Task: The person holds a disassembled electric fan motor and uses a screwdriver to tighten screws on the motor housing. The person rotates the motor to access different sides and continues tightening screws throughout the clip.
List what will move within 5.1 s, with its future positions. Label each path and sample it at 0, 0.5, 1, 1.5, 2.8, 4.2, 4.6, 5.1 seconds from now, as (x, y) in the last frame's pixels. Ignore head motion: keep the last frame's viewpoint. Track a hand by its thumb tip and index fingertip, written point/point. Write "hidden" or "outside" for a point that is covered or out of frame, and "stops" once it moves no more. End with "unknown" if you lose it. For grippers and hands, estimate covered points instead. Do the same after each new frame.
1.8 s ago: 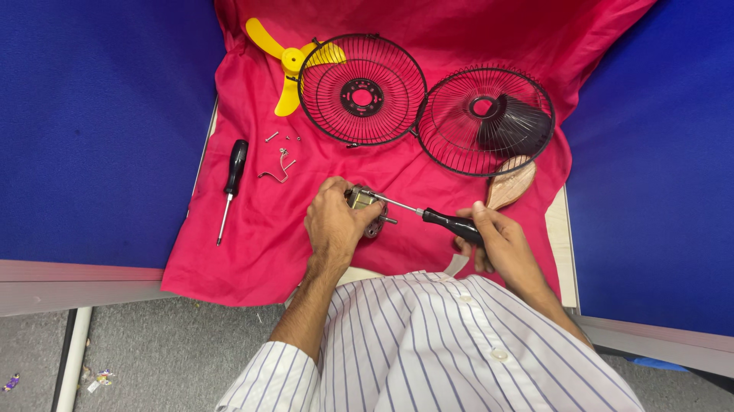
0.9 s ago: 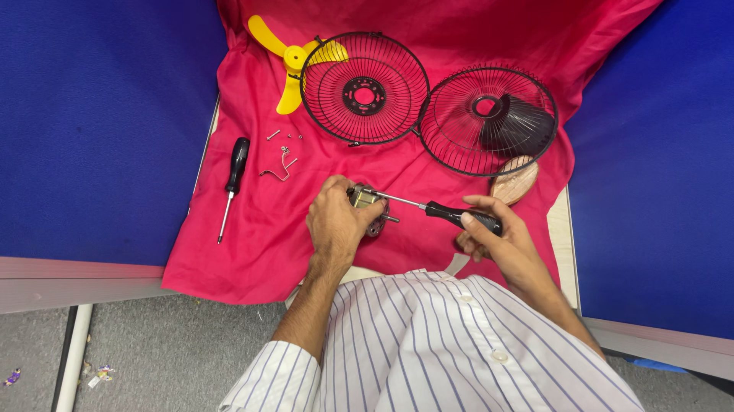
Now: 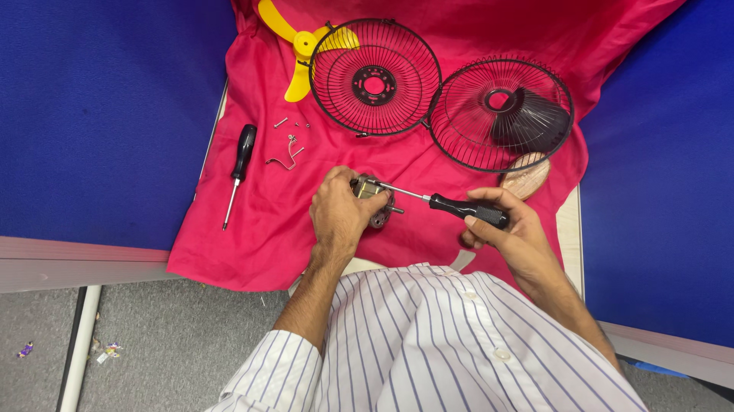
black-handled screwdriver: (442, 203) (440, 200) (441, 200) (441, 202) (437, 203) (441, 202) (468, 181) (447, 196)
left hand: (386, 196)/(355, 181) (386, 197)/(356, 182) (387, 197)/(355, 184) (387, 195)/(358, 183) (386, 196)/(357, 181) (386, 195)/(357, 181) (378, 188)/(350, 174) (372, 186)/(343, 173)
right hand: (473, 219)/(470, 201) (470, 198)/(463, 193) (469, 212)/(469, 191) (462, 216)/(458, 195) (468, 200)/(456, 205) (464, 224)/(458, 202) (488, 202)/(484, 186) (457, 226)/(458, 198)

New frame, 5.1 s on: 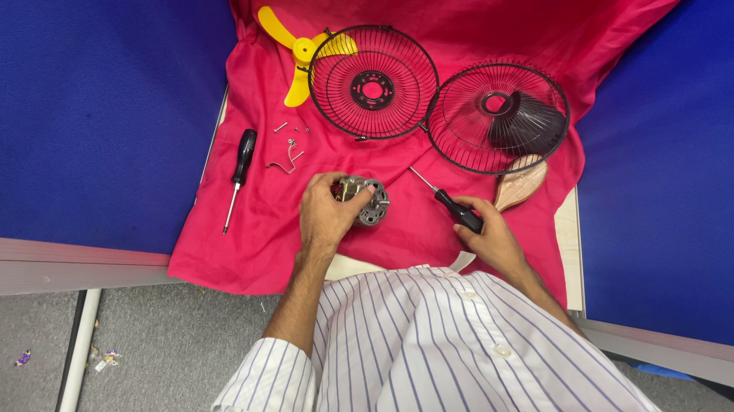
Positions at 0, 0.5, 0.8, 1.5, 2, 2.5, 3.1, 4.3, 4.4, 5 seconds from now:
metal fan motor: (365, 200) (384, 209) (382, 200) (388, 204) (384, 203) (379, 188) (334, 189) (370, 198) (377, 199) (373, 194)
black-handled screwdriver: (445, 199) (437, 202) (433, 196) (427, 185) hidden hidden hidden hidden hidden (440, 185)
long silver screw: (280, 127) (280, 127) (280, 127) (280, 127) (280, 127) (280, 127) (280, 127) (384, 172) (393, 177) (390, 167)
left hand: (370, 190)/(342, 177) (383, 200)/(369, 186) (372, 194)/(360, 188) (382, 199)/(361, 188) (389, 197)/(375, 179) (397, 185)/(365, 156) (329, 170)/(322, 170) (388, 191)/(355, 164) (397, 195)/(361, 167) (393, 189)/(350, 168)
right hand: (455, 229)/(456, 200) (452, 220)/(457, 195) (427, 205)/(425, 187) (408, 195)/(393, 191) (402, 192)/(391, 175) (402, 182)/(387, 157) (303, 135)/(298, 125) (388, 175)/(382, 167) (394, 179)/(390, 172) (432, 190)/(429, 180)

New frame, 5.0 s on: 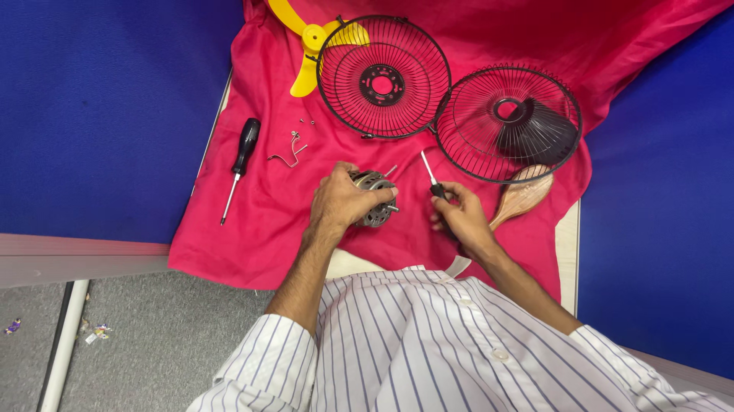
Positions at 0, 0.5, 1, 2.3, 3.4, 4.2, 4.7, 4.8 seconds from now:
metal fan motor: (372, 198) (378, 207) (386, 205) (380, 176) stops
black-handled screwdriver: (439, 192) (455, 213) (418, 189) (442, 196) (437, 209) (439, 210) (446, 199) (447, 199)
long silver screw: (390, 172) (345, 165) stops
left hand: (392, 195)/(349, 170) (403, 208)/(362, 174) (406, 214)/(377, 186) (395, 187)/(364, 146) (395, 190)/(373, 156) stops
right hand: (431, 197)/(429, 186) (434, 212)/(451, 229) (403, 195)/(393, 183) (432, 210)/(429, 177) (432, 222)/(438, 207) (447, 233)/(440, 204) (472, 206)/(468, 195) (482, 215)/(477, 199)

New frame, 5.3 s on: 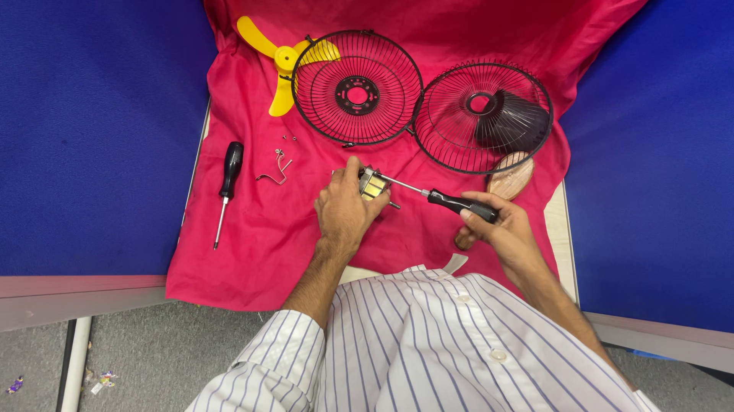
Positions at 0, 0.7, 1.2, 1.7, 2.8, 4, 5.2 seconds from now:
right hand: (469, 213)/(464, 201) (469, 209)/(460, 207) (475, 206)/(467, 201) (480, 211)/(467, 207) (480, 200)/(459, 205) (471, 208)/(468, 193) (472, 218)/(466, 202)

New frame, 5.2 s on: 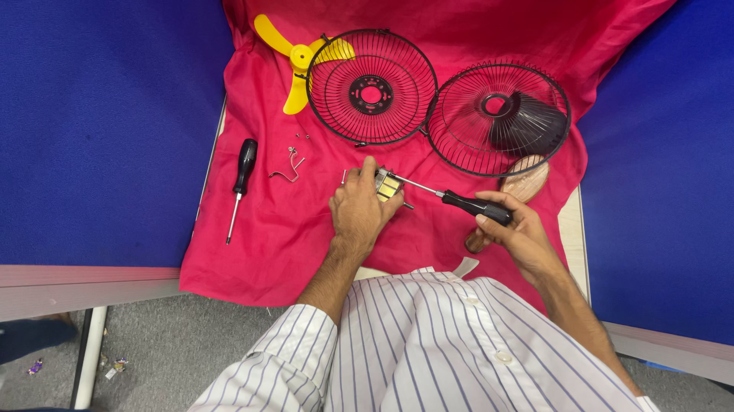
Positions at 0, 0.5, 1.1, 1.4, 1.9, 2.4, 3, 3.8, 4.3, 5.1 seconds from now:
right hand: (484, 217)/(478, 201) (482, 215)/(480, 204) (481, 203)/(464, 212) (483, 208)/(471, 210) (488, 192)/(466, 202) (479, 215)/(471, 205) (476, 213)/(471, 205) (472, 217)/(470, 202) (474, 212)/(468, 204) (473, 221)/(470, 206)

